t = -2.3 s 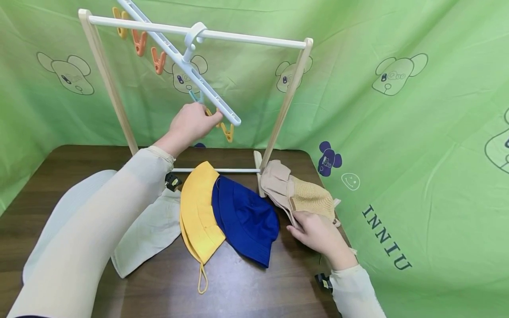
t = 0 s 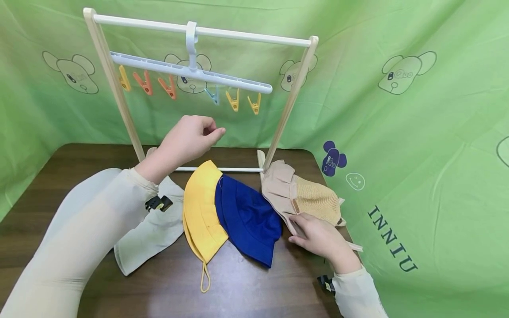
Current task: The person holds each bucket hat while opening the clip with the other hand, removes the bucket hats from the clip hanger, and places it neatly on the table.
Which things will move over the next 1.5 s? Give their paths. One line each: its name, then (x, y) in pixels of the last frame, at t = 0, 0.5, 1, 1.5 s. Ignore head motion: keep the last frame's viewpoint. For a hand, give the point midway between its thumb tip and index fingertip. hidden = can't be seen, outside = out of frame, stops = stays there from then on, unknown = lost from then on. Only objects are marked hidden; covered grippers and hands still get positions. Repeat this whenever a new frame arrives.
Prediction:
left hand: (233, 137) (220, 160) (201, 190) (194, 201)

